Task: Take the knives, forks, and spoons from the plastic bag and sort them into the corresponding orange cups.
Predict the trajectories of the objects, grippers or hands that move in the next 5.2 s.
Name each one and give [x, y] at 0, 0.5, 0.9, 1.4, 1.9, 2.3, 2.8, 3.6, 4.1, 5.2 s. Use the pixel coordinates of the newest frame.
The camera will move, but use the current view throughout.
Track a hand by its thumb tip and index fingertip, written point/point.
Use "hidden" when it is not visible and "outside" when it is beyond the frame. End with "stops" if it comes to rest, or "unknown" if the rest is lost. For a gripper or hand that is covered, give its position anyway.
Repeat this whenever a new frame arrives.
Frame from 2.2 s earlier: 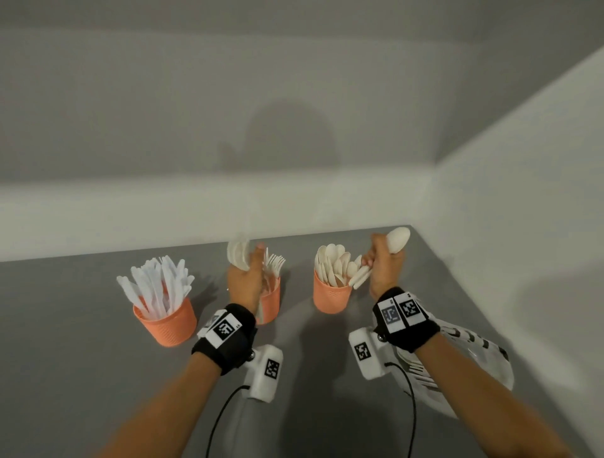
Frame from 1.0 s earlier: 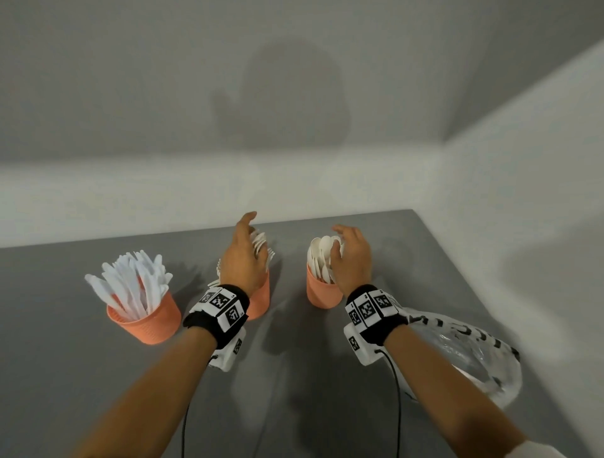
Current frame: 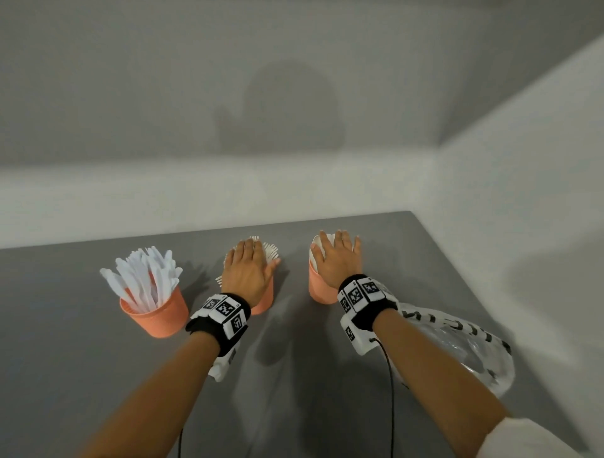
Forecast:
clear plastic bag: [462, 346] [462, 346] [448, 362] [442, 351] [419, 332] [420, 320] [457, 326] stops
bunch of mixed white cutlery: hidden [426, 361] [424, 356] [417, 350] [450, 310] [482, 285] [337, 275] [234, 326] [224, 337] [220, 303]
white plastic knives: hidden hidden hidden hidden hidden hidden hidden [204, 296] [204, 312] [74, 244]
left hand: [280, 257]/[256, 242] [365, 267]/[363, 255] [406, 341]/[403, 324] [401, 339]/[396, 311] [389, 310]/[383, 290] [393, 288]/[401, 294] [309, 282]/[338, 287] [212, 293]/[232, 314] [210, 298]/[227, 304] [94, 228]/[110, 259]
right hand: [316, 245]/[323, 231] [392, 283]/[391, 294] [435, 378]/[425, 344] [415, 359]/[420, 347] [434, 314]/[429, 313] [449, 250]/[460, 259] [310, 262]/[318, 267] [218, 310]/[210, 328] [208, 324]/[193, 334] [207, 290]/[198, 294]

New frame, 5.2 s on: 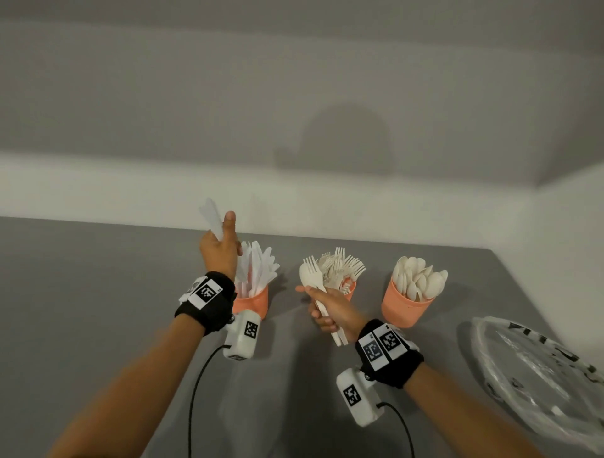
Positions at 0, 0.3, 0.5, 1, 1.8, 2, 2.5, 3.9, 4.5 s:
white plastic knives: [215, 225] [242, 259] hidden hidden hidden hidden hidden hidden hidden
white plastic fork: hidden hidden hidden hidden [337, 287] [325, 289] [321, 253] hidden hidden
white plastic spoon: hidden hidden hidden [313, 291] [369, 289] [400, 281] [463, 244] hidden hidden
left hand: [231, 215]/[237, 242] [255, 251]/[250, 251] [255, 250]/[258, 250] [267, 246]/[263, 229] [321, 263]/[317, 267] [307, 268]/[305, 254] [307, 221]/[317, 220] [383, 267]/[350, 248] [366, 268]/[345, 247]
right hand: [305, 285]/[296, 287] [310, 287]/[302, 293] [308, 285]/[300, 287] [309, 278]/[295, 284] [362, 287]/[355, 292] [395, 289]/[386, 295] [460, 248]/[456, 244] [428, 252]/[422, 239] [402, 266]/[399, 251]

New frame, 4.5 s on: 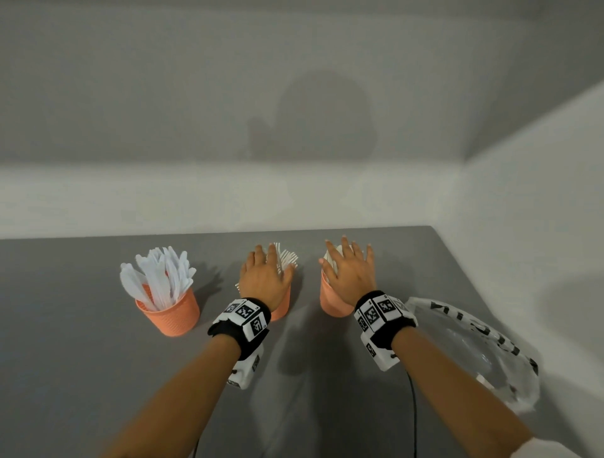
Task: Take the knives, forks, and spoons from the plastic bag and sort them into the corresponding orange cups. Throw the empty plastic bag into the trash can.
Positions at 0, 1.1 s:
left hand: [289, 264]/[270, 243] [260, 262]/[247, 229]
right hand: [323, 259]/[328, 241] [295, 264]/[303, 253]

